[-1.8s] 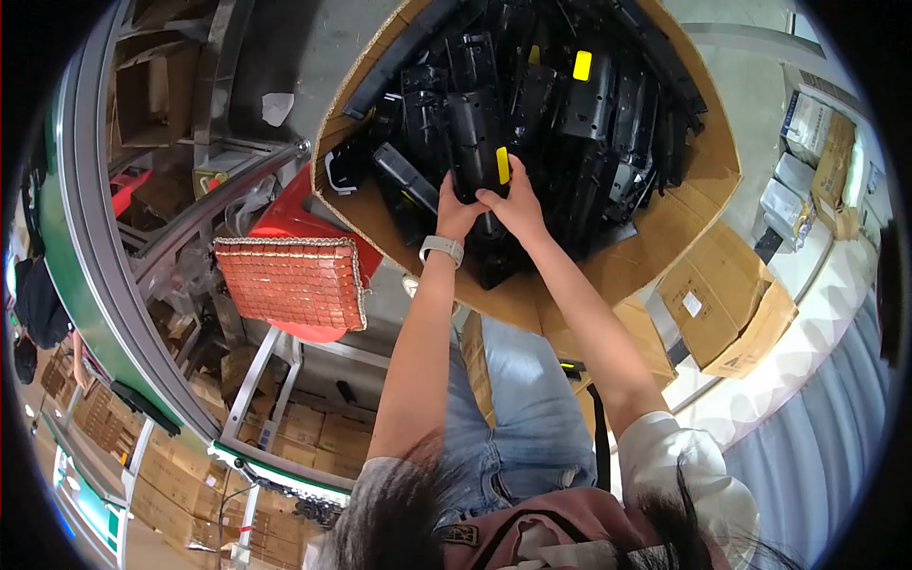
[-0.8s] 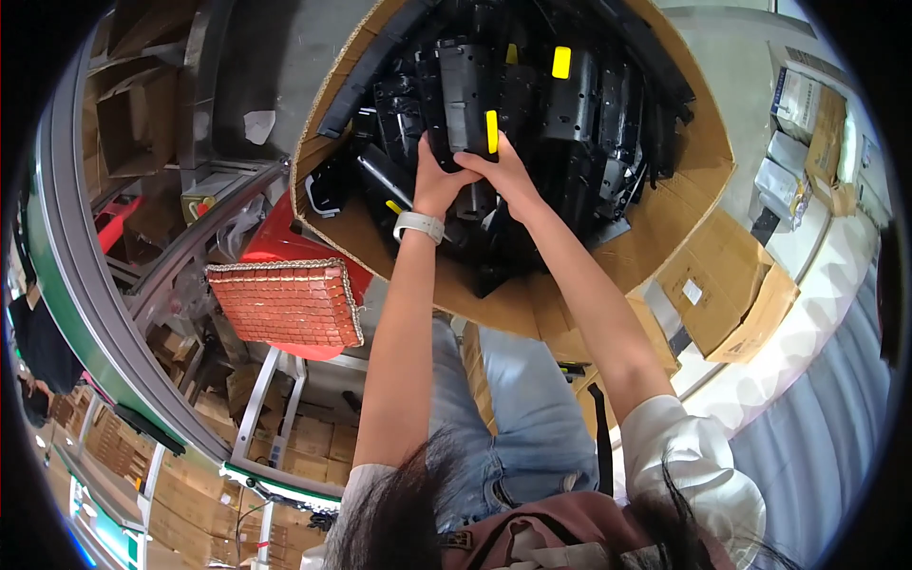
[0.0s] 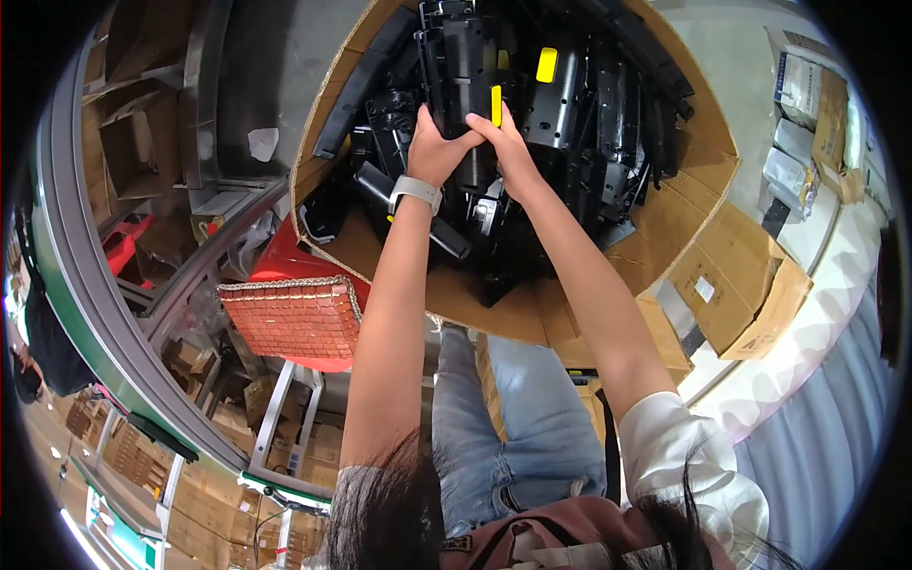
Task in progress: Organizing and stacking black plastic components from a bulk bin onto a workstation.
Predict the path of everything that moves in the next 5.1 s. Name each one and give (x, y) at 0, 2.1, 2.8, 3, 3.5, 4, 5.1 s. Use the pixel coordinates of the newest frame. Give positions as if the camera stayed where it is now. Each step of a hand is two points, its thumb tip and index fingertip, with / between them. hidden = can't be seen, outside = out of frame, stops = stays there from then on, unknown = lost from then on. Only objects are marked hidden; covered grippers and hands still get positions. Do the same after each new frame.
bundle of black plastic parts: (463, 74) (465, 177) (448, 176) (449, 178) (446, 182) (468, 205) (345, 539)
left hand: (482, 136)/(445, 102) (433, 180)/(367, 165) (419, 176)/(379, 173) (425, 180)/(390, 170) (421, 190)/(400, 165) (450, 237)/(416, 191) (376, 553)/(365, 524)
right hand: (472, 115)/(487, 99) (472, 189)/(482, 167) (471, 196)/(482, 163) (466, 200)/(480, 164) (465, 213)/(484, 169) (491, 259)/(517, 187) (372, 555)/(326, 519)

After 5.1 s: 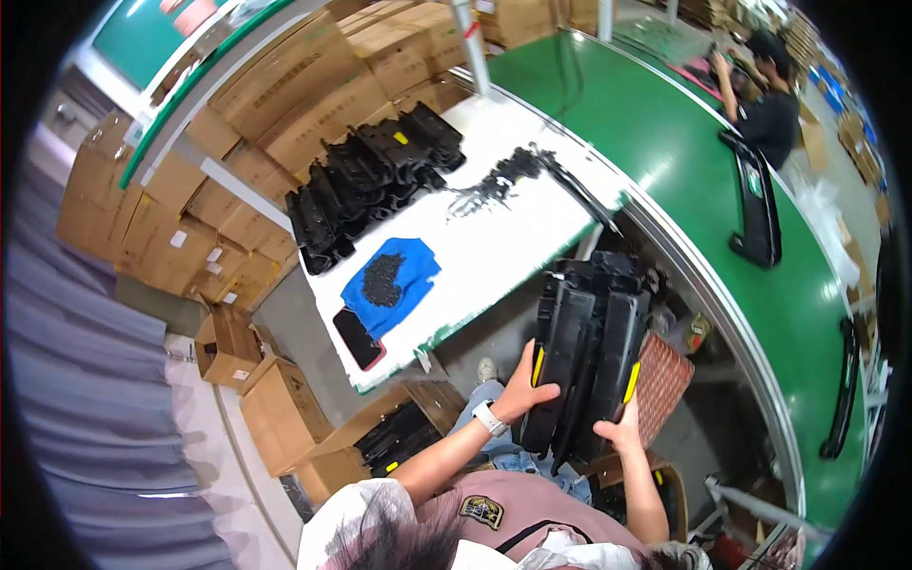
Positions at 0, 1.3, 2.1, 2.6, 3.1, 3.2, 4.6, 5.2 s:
bundle of black plastic parts: (587, 356) (472, 112) (474, 108) (474, 108) hidden hidden hidden hidden
left hand: (560, 388)/(539, 335) (479, 110)/(442, 119) (486, 132)/(465, 122) (585, 235)/(585, 221) (607, 477)/(615, 472) (594, 487)/(602, 483) (610, 544)/(613, 539) (617, 539)/(619, 534)
right hand: (593, 424)/(616, 366) (484, 112)/(493, 104) (507, 99)/(510, 95) (570, 369)/(578, 366) (523, 498)/(526, 500) (531, 511)/(533, 513) (571, 553)/(568, 560) (583, 557)/(570, 560)

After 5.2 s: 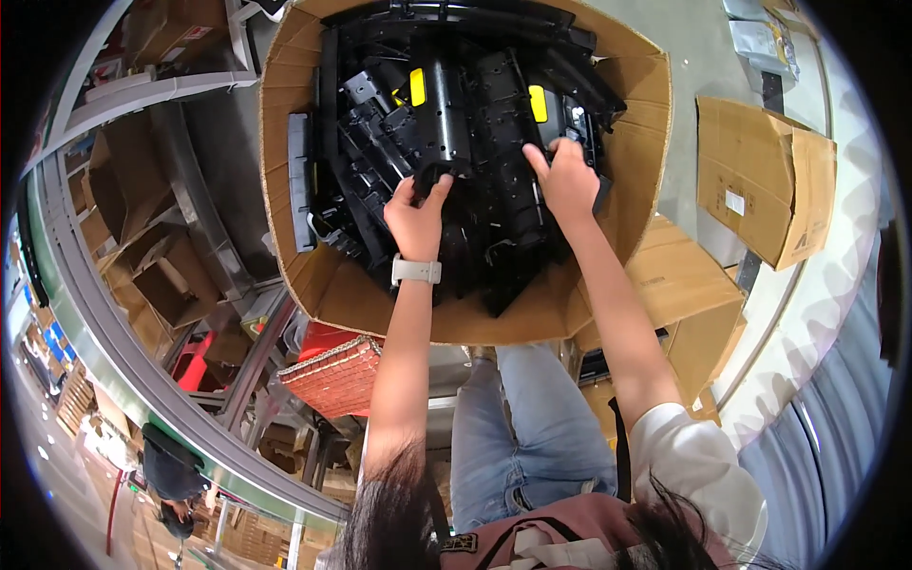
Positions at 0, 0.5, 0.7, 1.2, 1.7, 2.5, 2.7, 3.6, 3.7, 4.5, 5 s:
bundle of black plastic parts: (510, 150) (499, 134) (499, 134) (517, 170) (495, 181) (522, 233) (525, 257) (469, 240) stops
left hand: (445, 179)/(436, 183) (375, 246)/(375, 239) (361, 248)/(367, 244) (428, 110)/(411, 121) (456, 156)/(449, 158) (483, 240)/(493, 256) (496, 259)/(498, 263) (420, 238)/(403, 238) (423, 240)/(415, 238) (449, 245)/(424, 240) (450, 260)/(432, 242)
right hand: (530, 149)/(556, 152) (430, 130)/(454, 115) (475, 209)/(490, 173) (544, 206)/(558, 176) (507, 189)/(522, 154) (560, 248)/(553, 218) (560, 272)/(550, 241) (487, 274)/(493, 214) (490, 269)/(497, 216) (498, 238)/(492, 236) (502, 231)/(503, 220)

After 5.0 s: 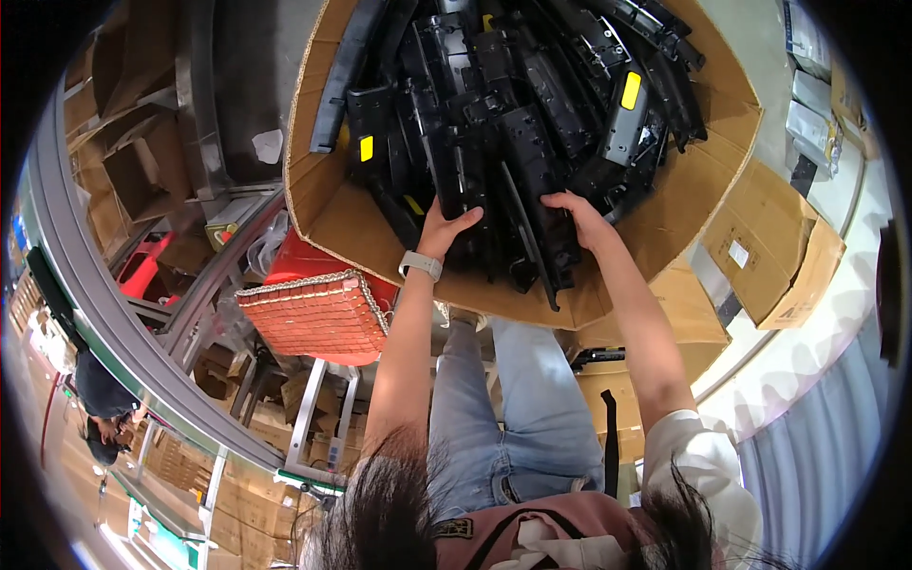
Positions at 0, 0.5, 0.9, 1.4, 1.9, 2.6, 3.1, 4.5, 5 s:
bundle of black plastic parts: (510, 192) (513, 204) (561, 142) (515, 413) (406, 457) (373, 553) (382, 527) (369, 533) (367, 542)
left hand: (476, 212)/(456, 188) (471, 226)/(465, 189) (499, 247)/(483, 152) (463, 449)/(469, 385) (408, 505)/(381, 464) (384, 558)/(380, 549) (393, 539)/(408, 526) (371, 522)/(367, 539) (369, 526)/(368, 541)
right hand: (542, 200)/(538, 188) (586, 214)/(573, 182) (644, 228)/(643, 129) (605, 417)/(581, 348) (473, 448)/(449, 381) (357, 559)/(358, 550) (364, 532)/(364, 522) (366, 531)/(364, 528) (364, 545)/(363, 544)

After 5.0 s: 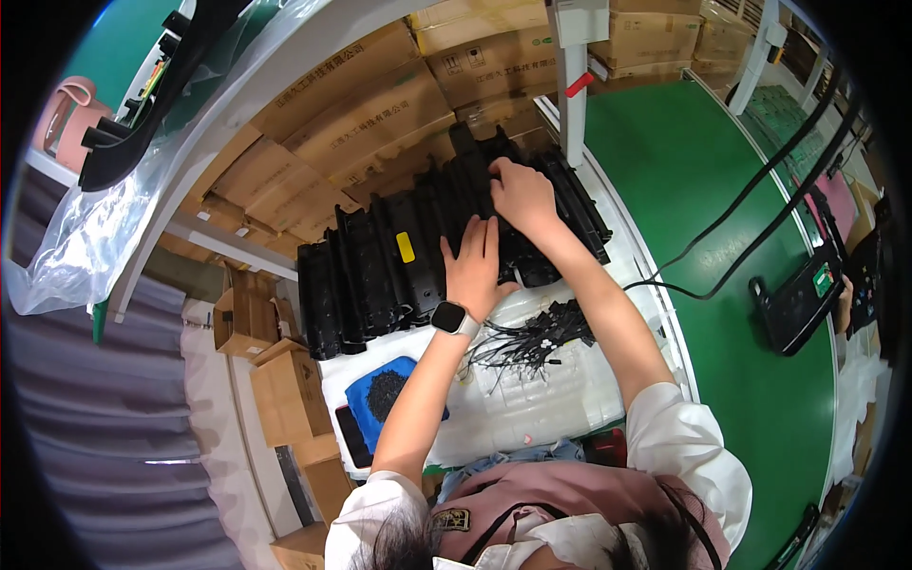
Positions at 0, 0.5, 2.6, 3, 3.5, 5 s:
left hand: (513, 284)/(493, 221) (535, 377)/(538, 359) outside outside outside outside/(554, 564)
right hand: (494, 182)/(494, 171) outside outside outside outside outside

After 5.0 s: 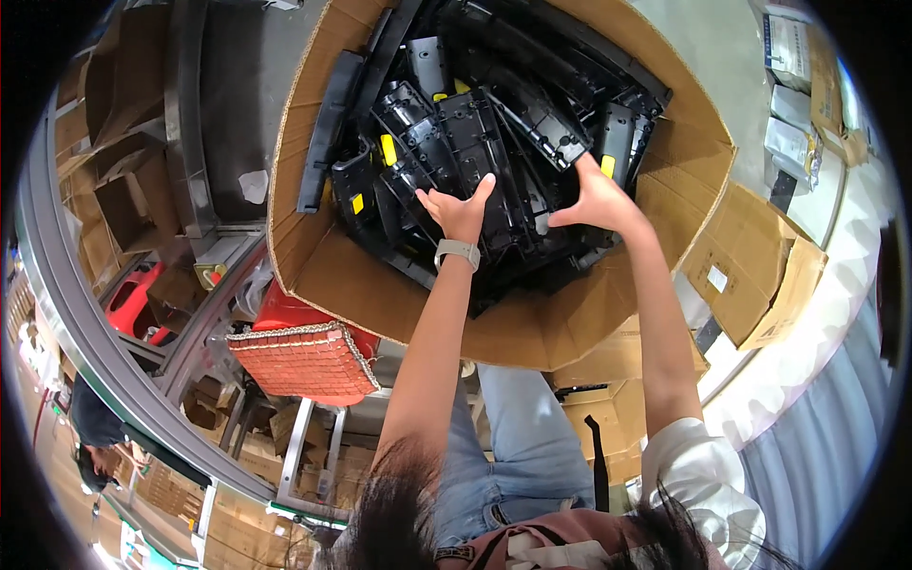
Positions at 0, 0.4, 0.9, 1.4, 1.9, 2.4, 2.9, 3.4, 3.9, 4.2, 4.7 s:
bundle of black plastic parts: (470, 164) (479, 166) (485, 168) (497, 172) (502, 164) (497, 194) (460, 397) (376, 546) outside outside (457, 560)
left hand: (495, 176)/(432, 186) (494, 175)/(442, 185) (489, 184)/(446, 198) (497, 206)/(441, 187) (509, 197)/(453, 165) (486, 230)/(458, 180) (453, 448)/(422, 369) outside/(366, 538) outside outside (468, 562)/(467, 552)
right hand: (559, 213)/(568, 130) (566, 118)/(574, 100) (564, 191)/(589, 139) (524, 204)/(561, 135) (523, 200)/(556, 130) (518, 247)/(533, 169) (501, 465)/(508, 320) (423, 566)/(364, 516) outside/(360, 568) outside outside/(440, 565)

